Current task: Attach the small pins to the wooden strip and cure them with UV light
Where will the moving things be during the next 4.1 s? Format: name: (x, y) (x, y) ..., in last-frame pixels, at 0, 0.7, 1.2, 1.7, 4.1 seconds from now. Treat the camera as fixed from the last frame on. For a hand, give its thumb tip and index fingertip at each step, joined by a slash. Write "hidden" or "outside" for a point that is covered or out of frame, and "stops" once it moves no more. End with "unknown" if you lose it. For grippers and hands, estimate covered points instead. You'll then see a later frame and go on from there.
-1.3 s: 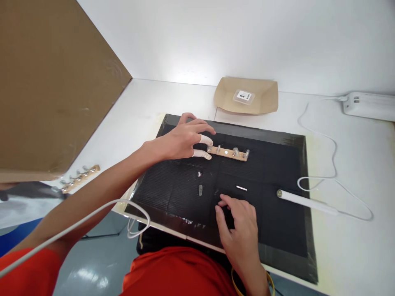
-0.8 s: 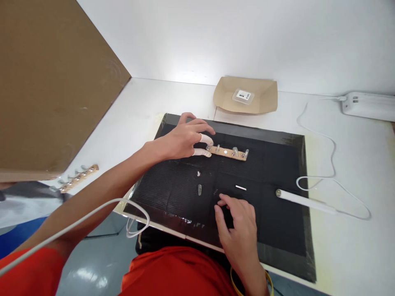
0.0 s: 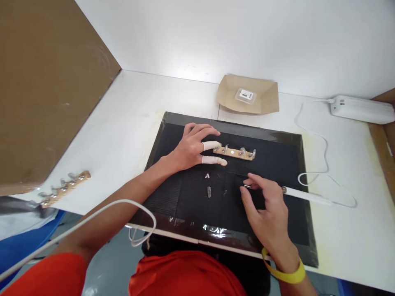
left hand: (223, 161)/(217, 148) (220, 153)/(216, 146) (218, 149)/(216, 148) (216, 146)/(213, 143) (213, 153)/(213, 148)
right hand: (244, 185)/(246, 174) (244, 187)/(249, 178) (256, 195)/(261, 188) (251, 195)/(251, 189) (248, 199)/(248, 194)

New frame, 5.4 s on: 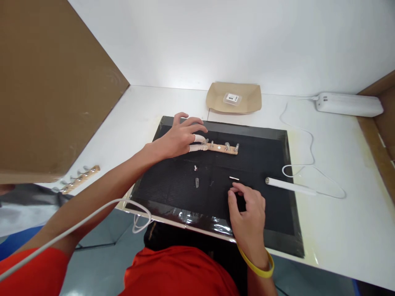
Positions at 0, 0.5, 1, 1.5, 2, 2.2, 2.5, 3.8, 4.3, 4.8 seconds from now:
small metal pin: (196, 168) (196, 168) (196, 168) (196, 168) (196, 168) (196, 168) (197, 169) (220, 146) stops
left hand: (197, 143)/(205, 144) (200, 140)/(203, 141) (204, 147)/(209, 139) (191, 163)/(193, 142) (196, 174)/(194, 165) (199, 171)/(195, 168) (199, 170)/(196, 169) (218, 146)/(216, 149) (220, 146)/(217, 149) (224, 155)/(220, 142)

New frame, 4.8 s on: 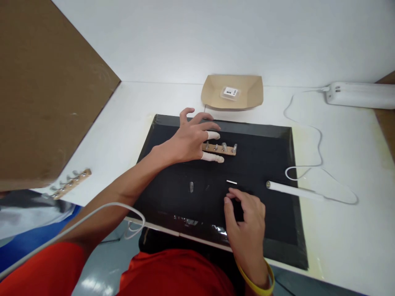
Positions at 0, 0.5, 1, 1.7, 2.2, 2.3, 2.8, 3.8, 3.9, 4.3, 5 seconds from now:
clear plastic nail tip: (191, 187) (191, 187) (193, 189) (219, 147) (219, 145) stops
left hand: (220, 157)/(216, 142) (193, 194)/(192, 180) (193, 193)/(192, 187) (213, 148)/(213, 150) (216, 146)/(215, 148) (215, 148)/(215, 149) (219, 162)/(217, 143) (182, 153)/(178, 136) (182, 154)/(178, 137) (185, 160)/(182, 139) (185, 163)/(178, 134)
right hand: (229, 197)/(229, 191) (228, 197)/(228, 192) (228, 197)/(228, 191) (228, 197)/(228, 191) (228, 198)/(228, 192) (228, 198)/(228, 192) (228, 198)/(228, 192) (254, 221)/(269, 196) (338, 288)/(275, 225) unknown

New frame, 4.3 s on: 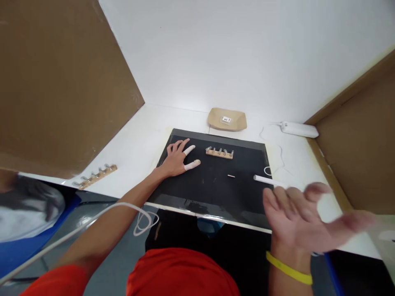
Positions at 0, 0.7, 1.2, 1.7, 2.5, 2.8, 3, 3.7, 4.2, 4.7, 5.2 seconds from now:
white UV light pen: (271, 182) (271, 182) (278, 179) (273, 182) (267, 188) (267, 190) (259, 185) (264, 187) (256, 187) (251, 186) (246, 187)
white charging cable: (272, 172) (272, 172) (272, 172) (265, 167) (266, 166) (265, 167) (262, 165) (259, 161) (263, 167) (263, 169) (258, 169)
left hand: (196, 161)/(194, 147) (196, 164)/(192, 143) (194, 162)/(188, 137) (256, 194)/(250, 176) (247, 188)/(248, 186) (242, 183)/(246, 186) (236, 177)/(234, 173) (204, 151)/(203, 147) (199, 145)/(197, 140) stops
right hand: (366, 228)/(293, 188) (260, 182)/(261, 168) (270, 179)/(265, 173) (279, 184)/(257, 175) (266, 206)/(269, 207) (266, 190)/(259, 188) (262, 184)/(260, 184) (274, 183)/(264, 177) (245, 182)/(253, 182) (238, 184)/(250, 175) (235, 186)/(246, 170)

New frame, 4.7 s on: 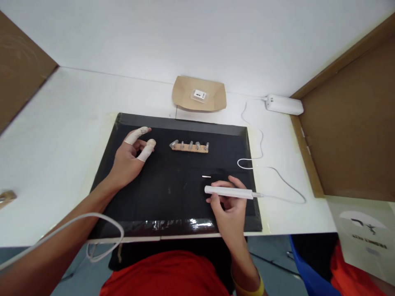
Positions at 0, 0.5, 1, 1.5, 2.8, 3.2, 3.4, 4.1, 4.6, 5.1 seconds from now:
white UV light pen: (229, 192) (223, 194) (229, 192) (241, 194) (219, 197) (218, 196) (213, 198) (207, 202) (209, 200) (207, 198)
white charging cable: (243, 160) (238, 161) (237, 162) (238, 164) (234, 159) (234, 160) (234, 160) (234, 161) (234, 162) (238, 163)
left hand: (155, 143)/(151, 129) (157, 143)/(154, 131) (148, 142)/(150, 134) (176, 174)/(186, 157) (202, 208)/(205, 191) (199, 216)/(203, 195) (206, 235)/(216, 199) (222, 242)/(213, 216) (222, 241)/(226, 202) (220, 241)/(231, 199)
right hand: (214, 192)/(229, 178) (210, 192)/(223, 175) (215, 191)/(228, 177) (226, 193)/(239, 178) (232, 202)/(232, 189) (244, 202)/(235, 197) (238, 205)/(235, 206) (226, 201)/(221, 206) (230, 197)/(224, 202) (237, 194)/(235, 199)

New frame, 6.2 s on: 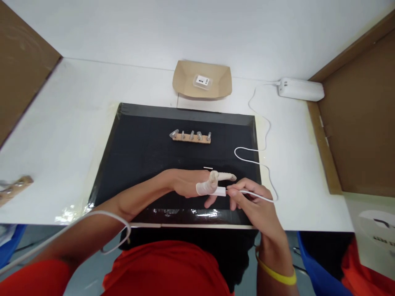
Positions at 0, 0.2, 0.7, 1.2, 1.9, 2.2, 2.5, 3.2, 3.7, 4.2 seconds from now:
white UV light pen: (210, 191) (211, 188) (210, 192) (207, 193) (207, 194) (205, 197) (201, 193) (215, 177) (225, 176) (249, 172)
white charging cable: (238, 148) (238, 148) (238, 148) (238, 148) (237, 145) (238, 143) (237, 144) (240, 146) (235, 141) (247, 151)
left hand: (225, 188)/(234, 188) (231, 194)/(234, 192) (232, 201)/(225, 210) (232, 202)/(237, 195) (224, 201)/(230, 194) (209, 210)/(229, 194) (218, 197)/(232, 194) (206, 150)/(221, 156) (217, 167)/(227, 145) (135, 113)/(164, 102)
right hand: (227, 188)/(227, 195) (227, 187)/(227, 190) (226, 192)/(225, 194) (223, 194)/(224, 193) (218, 206)/(216, 198) (218, 204)/(213, 188) (216, 203)/(214, 196) (233, 183)/(234, 177) (200, 175)/(205, 172) (227, 169)/(231, 163)

